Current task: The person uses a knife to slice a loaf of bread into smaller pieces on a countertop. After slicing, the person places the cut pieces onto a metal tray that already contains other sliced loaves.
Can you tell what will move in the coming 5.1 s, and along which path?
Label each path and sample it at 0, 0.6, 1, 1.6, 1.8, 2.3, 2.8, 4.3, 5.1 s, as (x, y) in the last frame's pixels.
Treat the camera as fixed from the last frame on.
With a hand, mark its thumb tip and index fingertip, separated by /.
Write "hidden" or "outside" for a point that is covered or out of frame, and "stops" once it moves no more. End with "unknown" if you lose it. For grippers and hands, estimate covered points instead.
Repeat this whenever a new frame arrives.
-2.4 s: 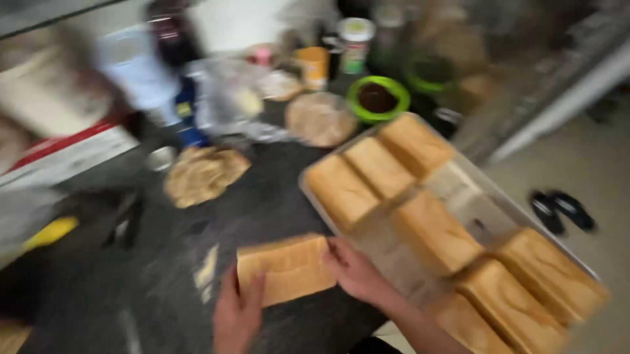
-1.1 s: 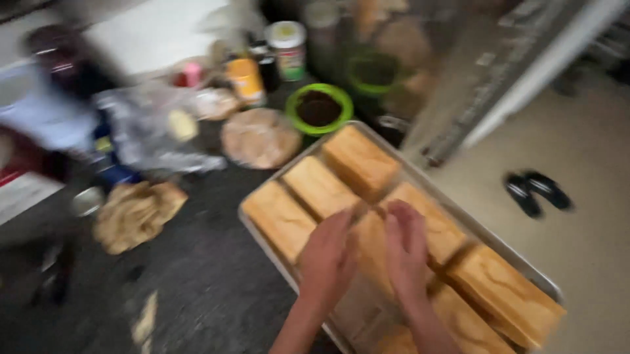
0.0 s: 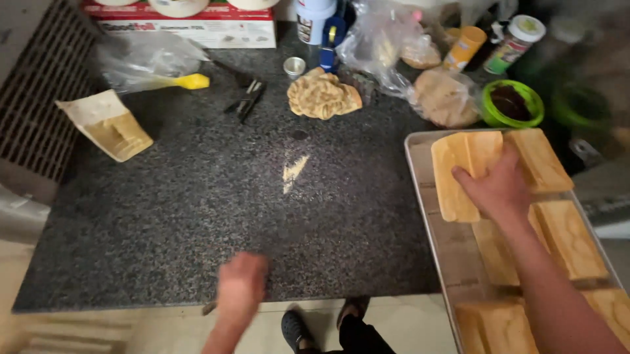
golden bread loaf: (457, 177) (459, 233) (421, 216) (379, 237) (369, 232) (310, 219) stops
long bread knife: (226, 295) (273, 224) (298, 186) (286, 182) (291, 210) (266, 171) (273, 212) (291, 231) (292, 236)
left hand: (255, 272)/(259, 276) (308, 276)/(318, 264) (287, 222)/(291, 217) (275, 190)/(280, 182) (274, 223)/(275, 214) (258, 221)/(249, 211) (265, 261)/(253, 243) (299, 276)/(291, 281) (301, 286)/(294, 293)
right hand: (453, 170)/(503, 145) (449, 227)/(504, 195) (407, 217)/(450, 175) (368, 248)/(385, 198) (360, 245)/(373, 195) (296, 239)/(292, 197) (292, 152)/(299, 160) (287, 247)/(295, 199) (285, 247)/(296, 199)

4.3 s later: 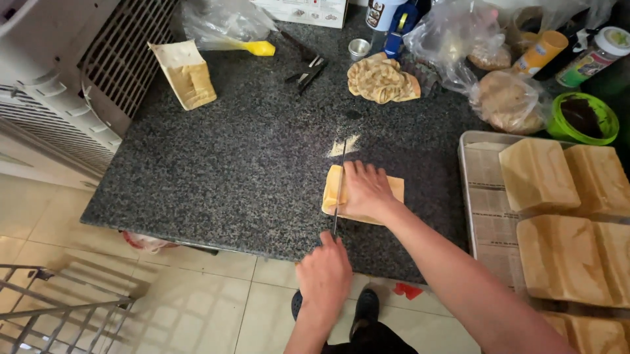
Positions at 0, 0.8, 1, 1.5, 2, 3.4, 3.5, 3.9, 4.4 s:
long bread knife: (339, 200) (337, 205) (337, 207) (337, 207) (330, 230) (326, 226) (324, 235) (325, 229) (343, 202)
left hand: (339, 242)/(330, 246) (337, 254)/(329, 259) (336, 252)/(329, 258) (336, 253)/(325, 246) (329, 279)/(322, 279) (324, 266)/(318, 262) (323, 277)/(316, 278) (322, 270)/(318, 270) (342, 247)/(335, 249)

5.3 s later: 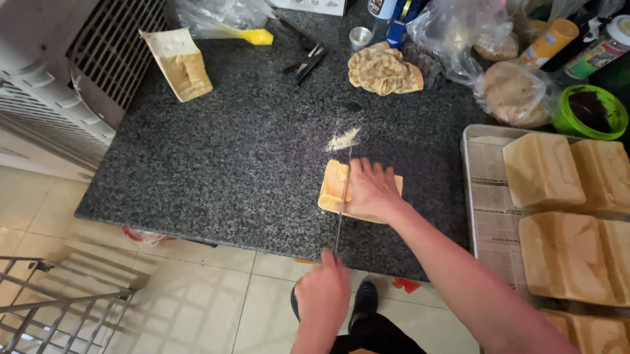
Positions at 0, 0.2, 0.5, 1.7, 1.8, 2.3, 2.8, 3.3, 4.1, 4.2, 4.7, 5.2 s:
long bread knife: (342, 212) (343, 198) (339, 218) (335, 212) (334, 214) (330, 228) (331, 218) (352, 201) (348, 215) (347, 222) (349, 204) (344, 222)
left hand: (339, 264)/(329, 264) (341, 245)/(335, 249) (337, 268)/(329, 268) (335, 251)/(331, 250) (336, 248)/(328, 245) (329, 276)/(321, 273) (335, 254)/(329, 256) (350, 243)/(343, 246) (345, 268)/(337, 269) (346, 270)/(336, 273) (345, 251)/(340, 252) (343, 269)/(335, 264)
right hand: (334, 210)/(353, 172) (338, 211)/(353, 173) (339, 210)/(353, 171) (337, 211)/(352, 172) (338, 213)/(351, 170) (337, 212)/(351, 169) (339, 210)/(352, 171) (341, 212)/(360, 170) (344, 211)/(360, 175) (345, 212)/(361, 175) stops

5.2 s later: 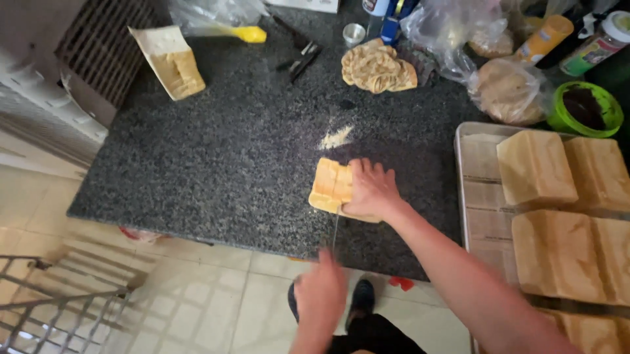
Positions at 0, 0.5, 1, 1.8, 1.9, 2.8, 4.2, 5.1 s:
long bread knife: (337, 220) (332, 233) (334, 213) (332, 213) (329, 222) (353, 200) (349, 207) (339, 236)
left hand: (335, 267)/(327, 263) (330, 278)/(323, 276) (334, 255)/(334, 260) (332, 245)/(325, 246) (327, 265)/(315, 251) (350, 247)/(342, 252) (346, 255)/(338, 258) (336, 282)/(329, 285)

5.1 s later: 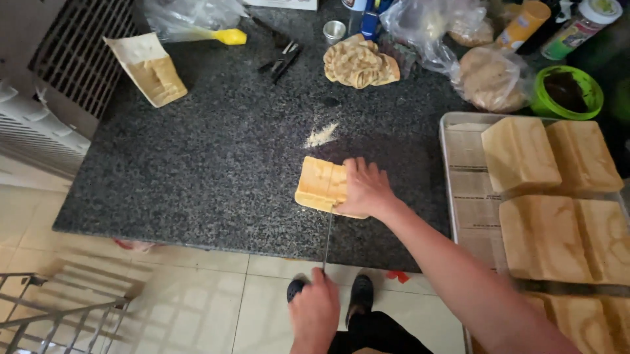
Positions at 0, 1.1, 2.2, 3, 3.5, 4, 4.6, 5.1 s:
long bread knife: (329, 234) (327, 231) (348, 201) (344, 219) (341, 226) (343, 214) (337, 232) (338, 215)
left hand: (328, 280)/(322, 284) (324, 278)/(320, 281) (346, 248)/(339, 254) (343, 269)/(337, 271) (339, 279)/(332, 273) (342, 251)/(337, 252) (333, 281)/(330, 281) (340, 247)/(334, 248)

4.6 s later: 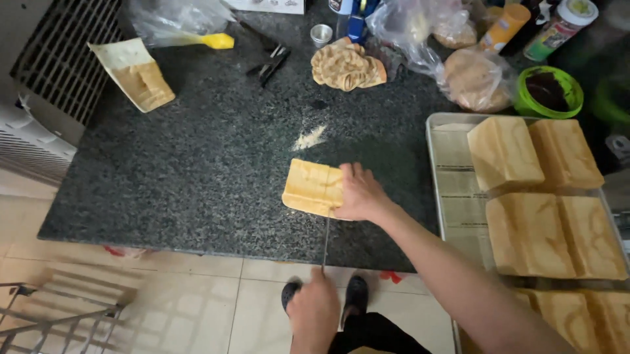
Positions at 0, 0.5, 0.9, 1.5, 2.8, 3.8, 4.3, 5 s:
long bread knife: (327, 234) (328, 216) (327, 217) (325, 226) (343, 212) (338, 235) (340, 219) (337, 223)
left hand: (324, 283)/(321, 283) (330, 249)/(324, 250) (328, 256)/(320, 252) (328, 261)/(314, 245) (339, 264)/(334, 266) (339, 285)/(332, 288) (341, 255)/(336, 257) (340, 261)/(330, 255)

